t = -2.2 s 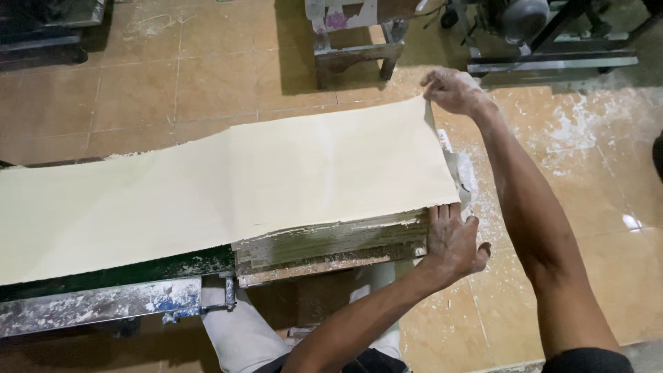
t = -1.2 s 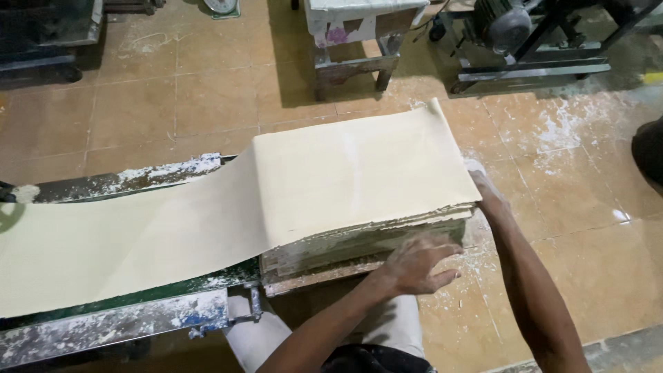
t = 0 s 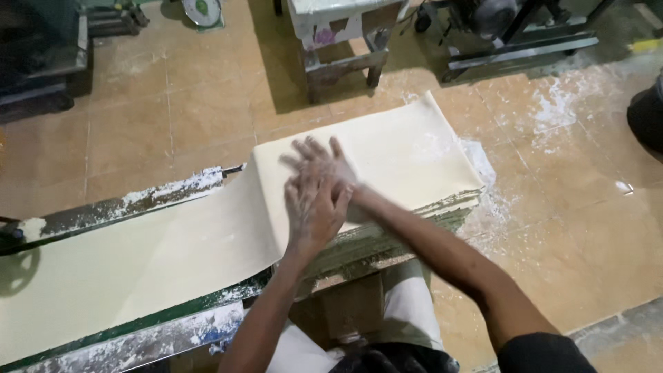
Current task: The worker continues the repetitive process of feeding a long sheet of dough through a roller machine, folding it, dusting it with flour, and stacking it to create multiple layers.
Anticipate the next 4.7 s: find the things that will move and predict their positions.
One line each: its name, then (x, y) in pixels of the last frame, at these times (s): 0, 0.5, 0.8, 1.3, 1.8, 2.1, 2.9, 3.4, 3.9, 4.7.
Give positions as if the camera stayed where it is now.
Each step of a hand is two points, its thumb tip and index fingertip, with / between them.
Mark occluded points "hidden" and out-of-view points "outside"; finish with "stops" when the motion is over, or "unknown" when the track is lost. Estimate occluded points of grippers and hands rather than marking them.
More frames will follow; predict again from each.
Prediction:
long pale dough sheet: (254, 218) (251, 216) (243, 225) (232, 231) (226, 228) (199, 232) (224, 241) (165, 248) (181, 211) (278, 178)
left hand: (349, 192)/(330, 168) (327, 189)/(312, 157) (316, 153)/(311, 134) (305, 152)/(292, 135) (318, 191)/(309, 167) (274, 242)/(262, 214) (136, 303)/(100, 322) (131, 266)/(113, 280) (347, 185)/(343, 167) (505, 195)/(493, 180)
right hand: (308, 182)/(301, 159) (403, 128)/(412, 112) (321, 190)/(325, 156) (310, 204)/(309, 172) (345, 192)/(344, 163) (401, 143)/(421, 118) (99, 238)/(98, 223) (105, 194)/(110, 190) (291, 95)/(290, 92) (396, 95)/(399, 90)

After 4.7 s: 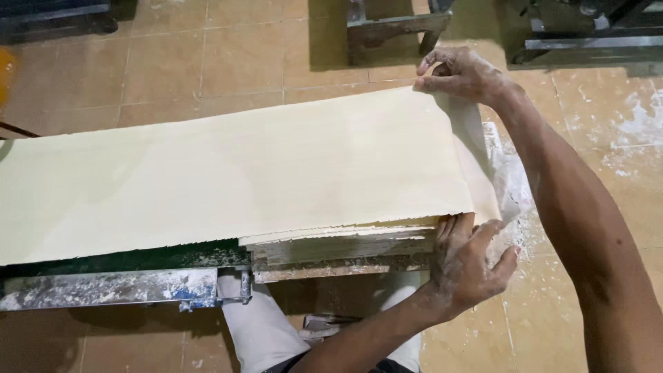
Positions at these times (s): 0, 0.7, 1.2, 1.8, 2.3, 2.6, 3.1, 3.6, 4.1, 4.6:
long pale dough sheet: (249, 174) (265, 181) (264, 186) (234, 199) (231, 199) (215, 193) (213, 196) (218, 205) (217, 203) (194, 208)
left hand: (512, 254)/(503, 230) (533, 273)/(513, 253) (435, 246)/(420, 201) (358, 283)/(363, 273) (347, 270)/(338, 224) (279, 209)/(273, 170) (297, 157)/(288, 126) (322, 202)/(311, 158) (327, 163)/(315, 130) (312, 182)/(314, 151)
right hand: (416, 92)/(422, 86) (447, 112)/(447, 89) (466, 152)/(471, 132) (501, 195)/(496, 194) (341, 162)/(368, 134) (390, 135)/(426, 109) (429, 101)/(438, 123) (437, 120)/(470, 121) (336, 165)/(344, 131) (324, 157)/(339, 126)

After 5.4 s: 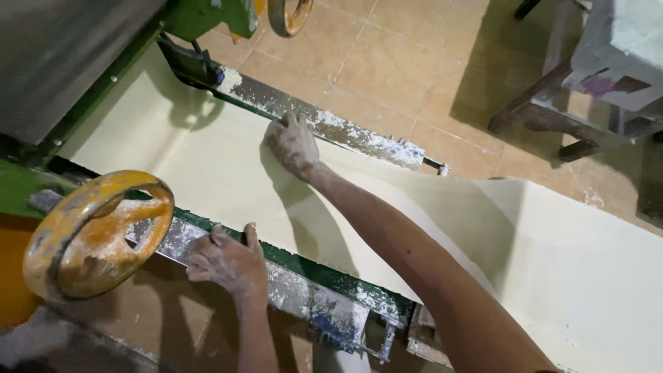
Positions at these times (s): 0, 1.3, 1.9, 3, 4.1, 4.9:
long pale dough sheet: (352, 223) (532, 282) (614, 316) (571, 298) (565, 314) (470, 272)
left hand: (253, 235)/(220, 239) outside outside outside outside/(625, 361) (569, 321)/(566, 269)
right hand: (265, 147)/(276, 140) outside outside outside outside (603, 309)/(617, 274)

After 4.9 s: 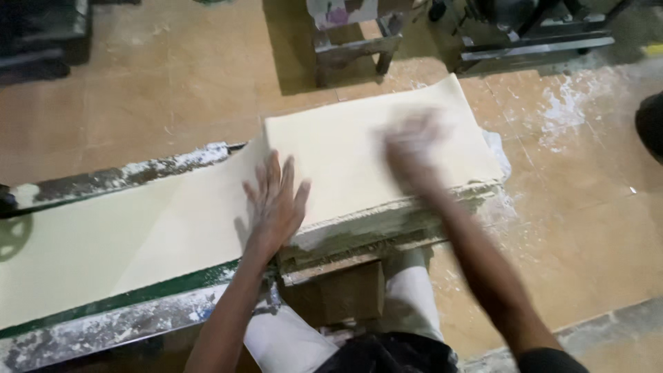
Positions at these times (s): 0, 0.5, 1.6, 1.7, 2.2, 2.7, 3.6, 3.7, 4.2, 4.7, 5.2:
long pale dough sheet: (233, 207) (242, 205) (256, 203) (250, 211) (205, 224) (204, 230) (149, 215) (164, 225) (222, 190) (256, 184) (283, 182)
left hand: (318, 192)/(303, 163) (325, 149)/(315, 130) (342, 173)/(337, 149) (330, 143)/(314, 124) (275, 184)/(261, 164) (123, 283)/(85, 305) (166, 217)/(127, 215) (218, 193)/(191, 180) (431, 167)/(422, 146) (497, 186)/(485, 168) (533, 198)/(517, 178)
right hand: (374, 167)/(365, 141) (342, 169)/(343, 146) (369, 190)/(365, 162) (379, 167)/(371, 139) (283, 166)/(283, 140) (112, 237)/(100, 216) (155, 119)/(142, 110) (193, 100)/(183, 94) (360, 81)/(353, 77) (409, 91)/(405, 89) (434, 86)/(432, 82)

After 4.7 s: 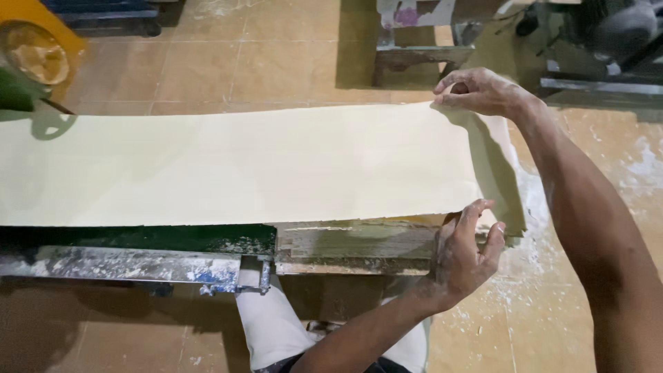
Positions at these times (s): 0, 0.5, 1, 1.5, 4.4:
long pale dough sheet: (259, 168) (288, 172) (287, 172) (284, 175) (245, 184)
left hand: (499, 232)/(493, 208) (545, 256)/(533, 229) (531, 278)/(525, 256) (287, 124)/(283, 126) (331, 206)/(330, 172)
right hand: (440, 107)/(439, 103) (471, 106)/(473, 101) (453, 145)/(462, 121) (503, 131)/(507, 141) (394, 169)/(395, 143)

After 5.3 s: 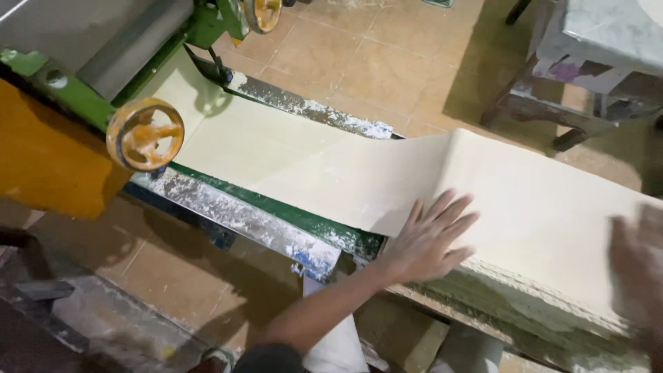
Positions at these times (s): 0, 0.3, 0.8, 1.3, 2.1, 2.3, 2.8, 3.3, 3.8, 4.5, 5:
long pale dough sheet: (394, 186) (366, 184) (314, 180) (318, 178) (388, 173) (415, 179) (443, 194) (429, 192) (423, 190) (425, 190) (451, 200)
left hand: (474, 252)/(480, 214) (325, 213)/(317, 200) (254, 191)/(232, 185) (262, 184)/(237, 171) (608, 278)/(621, 249) outside outside outside (456, 150)/(427, 131) (510, 208)/(508, 169) (494, 330)/(515, 275)
right hand: (617, 253)/(616, 223) (452, 176)/(470, 158) (279, 128)/(284, 124) (285, 126)/(293, 125) (582, 141)/(583, 141) (631, 176)/(630, 180) outside outside outside outside (649, 316)/(643, 311)

